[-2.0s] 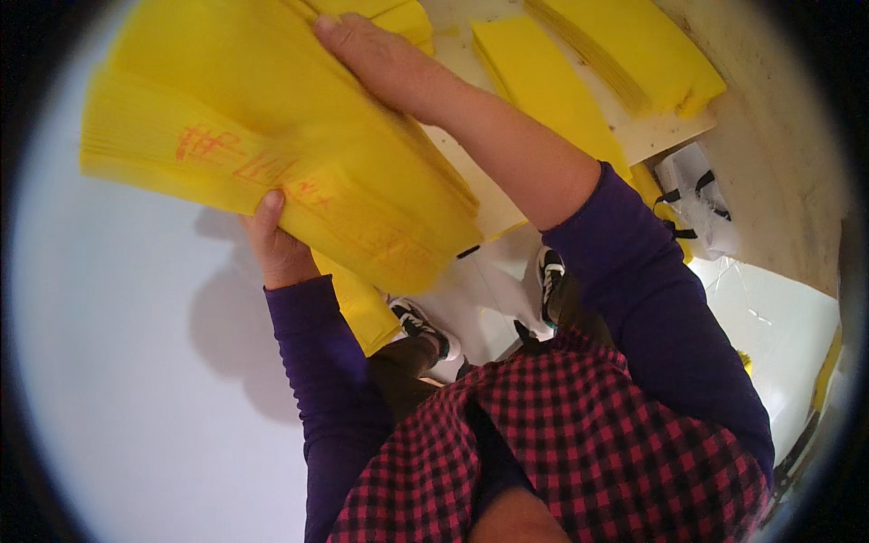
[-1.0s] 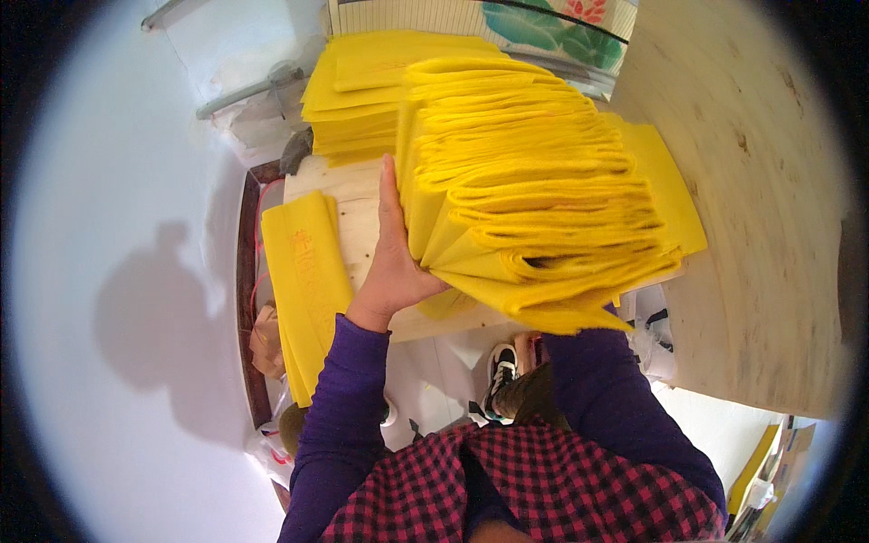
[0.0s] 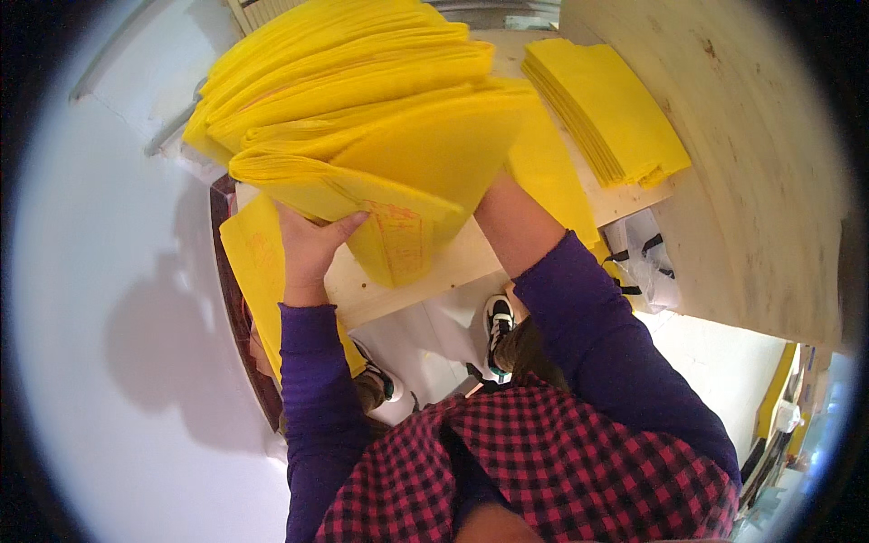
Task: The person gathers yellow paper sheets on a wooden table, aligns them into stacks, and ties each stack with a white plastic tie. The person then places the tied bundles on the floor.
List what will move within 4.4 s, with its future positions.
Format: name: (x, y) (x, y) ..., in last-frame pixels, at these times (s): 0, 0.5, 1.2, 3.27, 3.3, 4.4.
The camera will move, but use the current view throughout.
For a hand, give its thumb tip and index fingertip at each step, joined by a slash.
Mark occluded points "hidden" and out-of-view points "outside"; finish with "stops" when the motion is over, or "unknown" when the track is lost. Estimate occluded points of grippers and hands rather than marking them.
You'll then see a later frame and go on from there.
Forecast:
thick stack of yellow paper with red print: (380, 143) (358, 146) (354, 139) (364, 139) (365, 141) (394, 148)
stack of plain yellow paper: (554, 176) (547, 169) (568, 158) stops
left hand: (364, 212)/(315, 172) (358, 206)/(329, 173) (359, 213)/(327, 173) (373, 222)/(353, 189) (374, 223)/(355, 191) (384, 231)/(352, 187)
right hand: (395, 107)/(371, 111) (480, 225)/(482, 210) (484, 237)/(492, 146) (437, 84)/(397, 104) (442, 87)/(400, 108) (442, 97)/(393, 108)

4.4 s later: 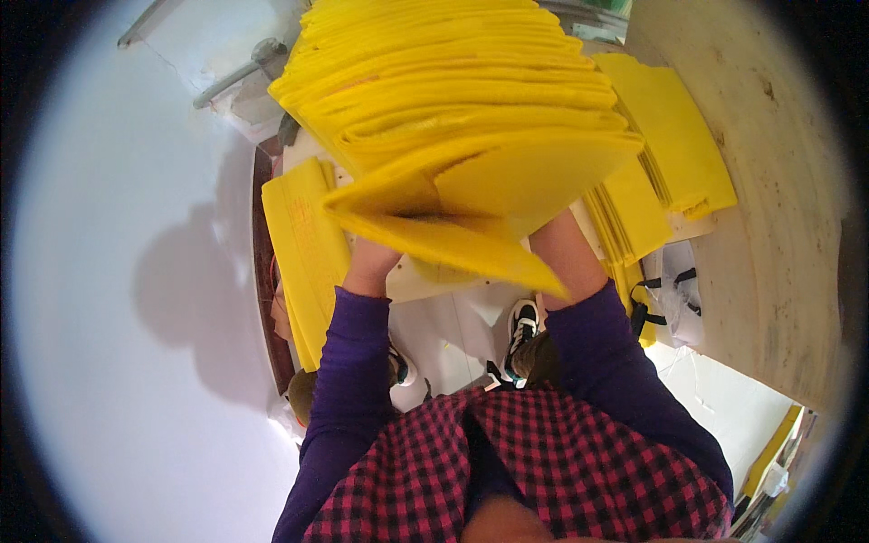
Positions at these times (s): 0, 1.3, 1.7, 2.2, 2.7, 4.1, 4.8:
thick stack of yellow paper with red print: (455, 136) (480, 163) (463, 181) (468, 177) (435, 213) (462, 230) (467, 223)
left hand: (433, 216)/(407, 167) (428, 164)/(392, 119) (417, 197)/(385, 152) (409, 184)/(375, 142) (388, 167)/(395, 152) (408, 227)/(404, 225) (459, 271)/(428, 241)
right hand: (511, 93)/(459, 96) (510, 105)/(454, 109) (513, 98)/(456, 103) (506, 81)/(444, 91) (467, 65)/(425, 100) (518, 176)/(487, 184) (492, 194)/(499, 163)

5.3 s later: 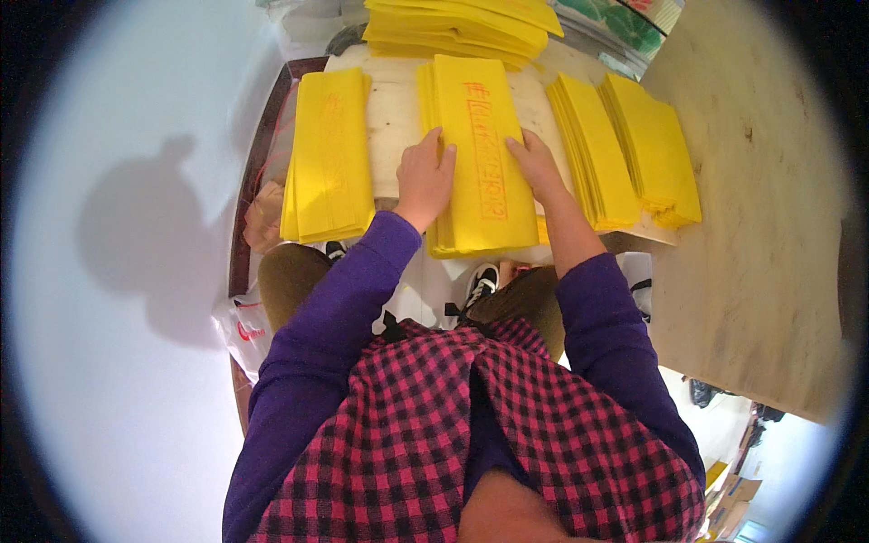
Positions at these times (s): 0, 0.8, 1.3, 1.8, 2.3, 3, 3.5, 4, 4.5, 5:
left hand: (451, 149)/(438, 132) (437, 153)/(437, 130) (439, 149)/(437, 125) (438, 146)/(439, 125) (447, 131)/(448, 114) (455, 124)/(452, 111) (460, 115)/(467, 111) (459, 124)/(470, 123) (455, 122)/(466, 122) (445, 125)/(454, 126)

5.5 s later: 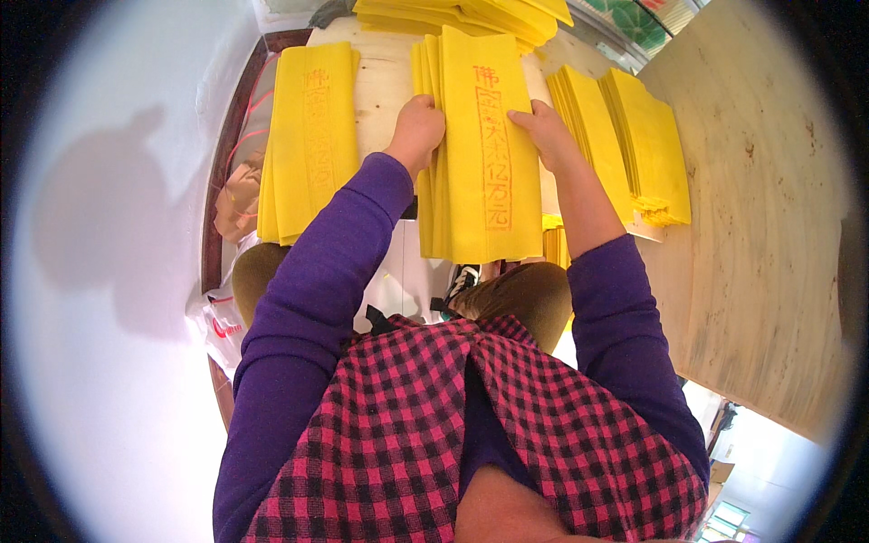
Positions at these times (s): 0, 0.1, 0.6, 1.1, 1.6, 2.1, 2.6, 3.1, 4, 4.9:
left hand: (440, 111)/(451, 105) (437, 115)/(447, 109) (439, 112)/(447, 106) (434, 107)/(427, 89) (417, 105)/(412, 92) (437, 105)/(424, 95) (449, 86)/(454, 90) (455, 73)/(458, 80) (425, 94)/(416, 93) (447, 68)/(460, 75)

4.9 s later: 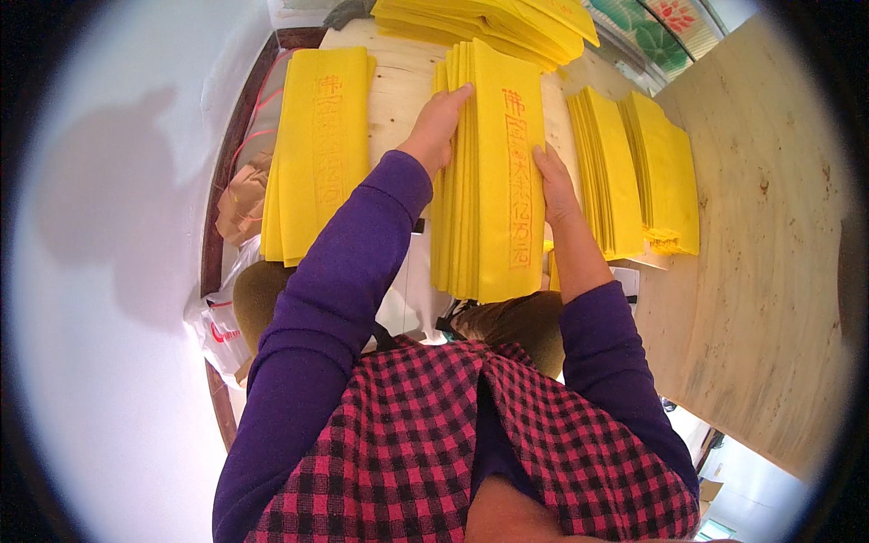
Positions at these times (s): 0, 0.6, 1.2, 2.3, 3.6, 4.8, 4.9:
left hand: (468, 85)/(481, 92) (456, 75)/(473, 84) (445, 76)/(429, 64) (426, 89)/(426, 89) (381, 196)/(405, 196) (420, 220)/(434, 214) (423, 220)/(436, 215)
right hand: (537, 148)/(521, 140) (539, 145)/(523, 136) (543, 142)/(520, 138) (563, 148)/(521, 139) (574, 216)/(529, 198) (528, 256)/(497, 229) (528, 256)/(499, 229)

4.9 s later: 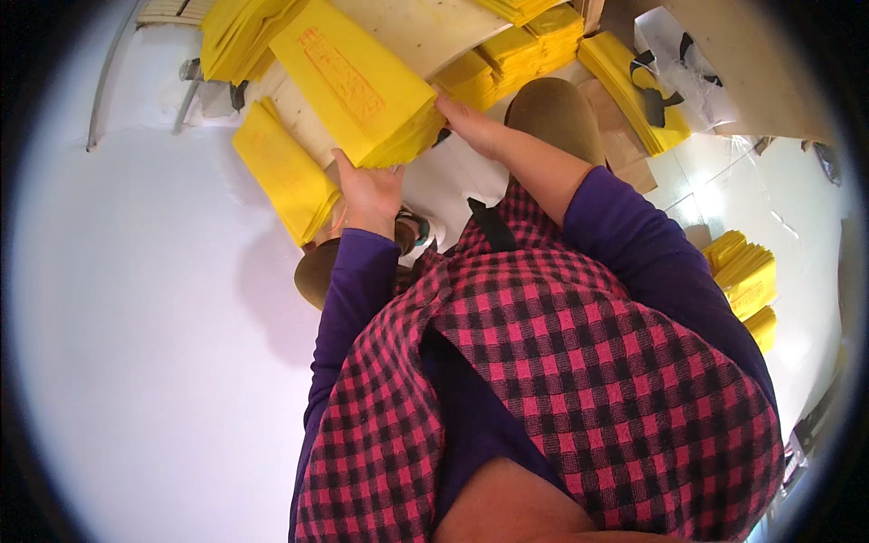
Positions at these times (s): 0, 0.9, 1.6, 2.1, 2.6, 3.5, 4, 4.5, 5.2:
thick stack of yellow paper with red print: (356, 84) (357, 84) (354, 85) (369, 102) (369, 102) (387, 118) (384, 120) (313, 74) (310, 18)
left hand: (335, 148)/(367, 129) (348, 147)/(375, 130) (336, 138)/(360, 123) (343, 160)/(376, 141) (322, 129)/(368, 121) (364, 134)/(379, 130) (357, 136)/(375, 131) (283, 98)/(289, 80) (301, 38)/(277, 23)
right hand: (434, 87)/(421, 89) (449, 80)/(427, 98) (418, 77)/(406, 95) (443, 102)/(431, 123) (399, 65)/(397, 98) (401, 90)/(404, 109) (387, 87)/(392, 104) (310, 36)/(314, 32) outside

